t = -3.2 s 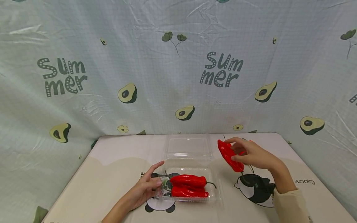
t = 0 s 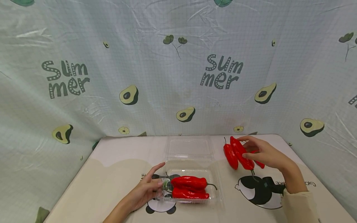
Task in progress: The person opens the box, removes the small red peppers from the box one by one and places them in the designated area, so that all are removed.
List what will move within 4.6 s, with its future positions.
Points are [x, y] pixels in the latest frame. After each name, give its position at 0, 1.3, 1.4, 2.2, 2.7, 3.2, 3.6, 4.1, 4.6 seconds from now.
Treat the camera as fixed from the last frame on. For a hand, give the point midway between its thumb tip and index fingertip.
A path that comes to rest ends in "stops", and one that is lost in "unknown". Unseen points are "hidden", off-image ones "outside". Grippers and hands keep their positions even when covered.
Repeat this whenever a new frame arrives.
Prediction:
small red pepper: [241, 154] [250, 151] [250, 151] [256, 149] [259, 149] [261, 149] [262, 149] stops
right hand: [236, 148] [246, 145] [247, 145] [252, 144] [255, 144] [257, 144] [259, 144] stops

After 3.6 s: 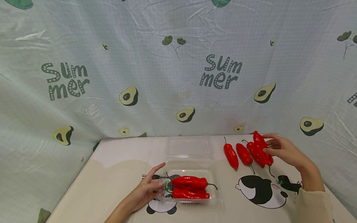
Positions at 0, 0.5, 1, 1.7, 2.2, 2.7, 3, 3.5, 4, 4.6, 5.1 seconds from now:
small red pepper: [262, 149] [263, 149] [265, 149] [267, 149] [268, 149] [270, 150] [270, 151] [270, 151] [270, 151] [269, 151] [266, 153]
right hand: [259, 144] [261, 144] [262, 145] [264, 144] [265, 145] [268, 146] [268, 147] [270, 148] [268, 152] stops

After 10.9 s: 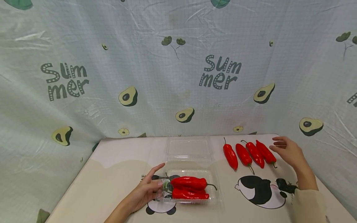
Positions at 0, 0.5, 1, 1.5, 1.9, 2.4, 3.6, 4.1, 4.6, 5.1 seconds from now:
right hand: [270, 143] [262, 138] [252, 137] [241, 139] [238, 140] [235, 141] [225, 145] [220, 148] [214, 151] [205, 158]

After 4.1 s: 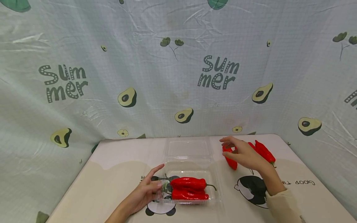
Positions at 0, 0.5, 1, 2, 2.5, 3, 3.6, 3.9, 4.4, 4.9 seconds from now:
small red pepper: [189, 183] [189, 183] [189, 183] [189, 183] [189, 183] [188, 182] [189, 181] [189, 180] [189, 176] [191, 171]
right hand: [219, 148] [213, 152] [204, 158] [188, 170] [181, 178] [181, 182] [181, 184] [181, 184] [182, 181] [184, 174]

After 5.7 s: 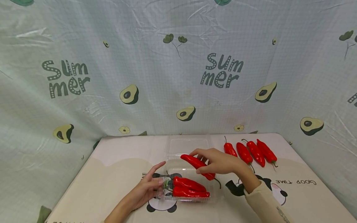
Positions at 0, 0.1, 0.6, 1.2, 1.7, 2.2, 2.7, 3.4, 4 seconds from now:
small red pepper: [199, 165] [200, 166] [206, 166] [212, 167] [217, 168] [222, 169] [227, 166] [235, 165] [240, 167]
right hand: [191, 166] [192, 166] [197, 165] [204, 165] [209, 165] [213, 166] [219, 163] [228, 160] [232, 162]

